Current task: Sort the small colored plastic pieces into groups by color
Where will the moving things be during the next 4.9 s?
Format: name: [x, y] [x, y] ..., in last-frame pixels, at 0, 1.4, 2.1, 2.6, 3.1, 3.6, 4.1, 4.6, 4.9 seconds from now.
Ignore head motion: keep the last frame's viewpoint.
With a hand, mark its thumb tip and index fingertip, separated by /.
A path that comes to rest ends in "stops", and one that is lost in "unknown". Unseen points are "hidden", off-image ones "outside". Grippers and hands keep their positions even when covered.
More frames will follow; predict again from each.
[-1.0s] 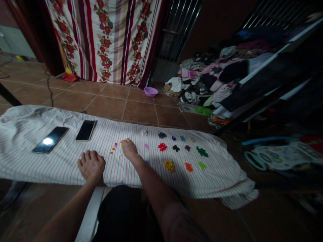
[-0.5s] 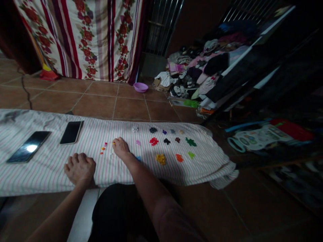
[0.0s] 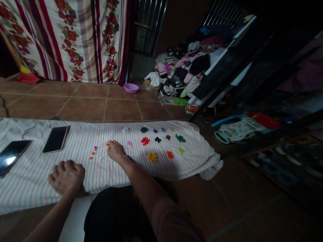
small yellow plastic piece: [107, 145] [153, 148] hidden hidden hidden hidden hidden hidden hidden
left hand: [76, 165]/[72, 161] [75, 165]/[73, 162] [75, 165]/[71, 163] [75, 166]/[72, 163] [75, 165]/[71, 163] [75, 166]/[72, 161] [75, 166]/[71, 162] [76, 166]/[72, 161] [81, 169]/[74, 156]
right hand: [109, 147]/[106, 146] [155, 151]/[151, 151] [157, 154]/[153, 153] [150, 159]/[148, 152] [150, 157]/[148, 150] [150, 159]/[146, 152] [155, 161]/[152, 160] [154, 160]/[150, 158] [151, 160]/[148, 159]

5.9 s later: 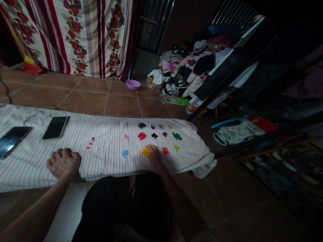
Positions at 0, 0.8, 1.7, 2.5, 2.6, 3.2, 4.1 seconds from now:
small orange plastic piece: [90, 143] [90, 143] [90, 143] [91, 142] [91, 142] [91, 141] [112, 140]
right hand: [149, 152]/[145, 148] [142, 155]/[140, 154] [104, 153]/[99, 153] [90, 143]/[89, 144] [91, 142]/[90, 143] [90, 143]/[90, 143] [112, 141]/[111, 138]

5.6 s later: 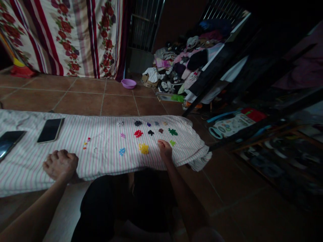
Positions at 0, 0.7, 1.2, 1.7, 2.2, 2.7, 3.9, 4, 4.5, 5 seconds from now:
right hand: [160, 143]/[158, 141] [167, 146]/[163, 144] [167, 146]/[163, 144] [164, 148]/[162, 145] [165, 148]/[161, 146] [163, 148]/[160, 146] [140, 144]/[138, 145] [135, 145]/[133, 145] [105, 151]/[101, 150] [85, 152]/[79, 150]

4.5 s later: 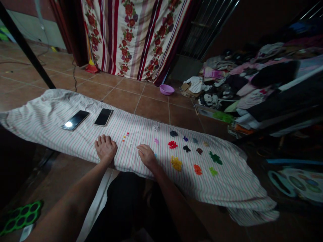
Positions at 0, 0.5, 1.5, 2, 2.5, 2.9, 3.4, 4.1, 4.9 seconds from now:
small whitish plastic piece: [131, 145] hidden hidden [128, 141] [133, 139] [144, 134] [154, 131] [160, 129] [159, 129]
right hand: [139, 151]/[135, 148] [123, 145]/[119, 142] [129, 146]/[123, 140] [129, 145]/[126, 142] [136, 142]/[133, 139] [145, 137]/[142, 135] [155, 133]/[153, 131] [162, 131]/[159, 128] [161, 131]/[158, 127]

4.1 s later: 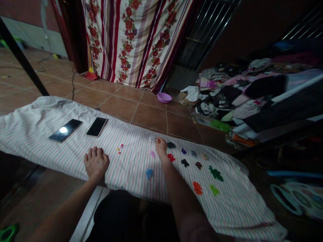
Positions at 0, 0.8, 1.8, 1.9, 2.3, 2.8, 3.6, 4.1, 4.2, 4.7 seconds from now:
small orange plastic piece: [120, 153] [120, 153] [120, 153] [120, 153] [119, 152] [119, 153] [122, 162] [148, 168] [153, 169] [177, 180]
right hand: [158, 142]/[156, 138] [157, 143]/[154, 138] [126, 150]/[122, 148] [124, 151]/[120, 149] [119, 154]/[117, 151] [119, 156]/[117, 153] [124, 164]/[121, 162] [150, 173]/[147, 168] [154, 174]/[151, 169] [179, 185]/[175, 179]

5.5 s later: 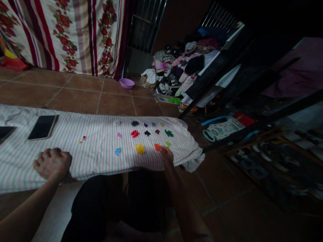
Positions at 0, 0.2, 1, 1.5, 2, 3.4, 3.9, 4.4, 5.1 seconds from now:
right hand: [161, 149]/[160, 148] [162, 149]/[162, 147] [161, 147]/[158, 146] [162, 148]/[159, 146] [145, 146]/[142, 145] [114, 155]/[112, 150] [114, 155]/[115, 147] [99, 152]/[95, 152] [86, 146]/[80, 141]

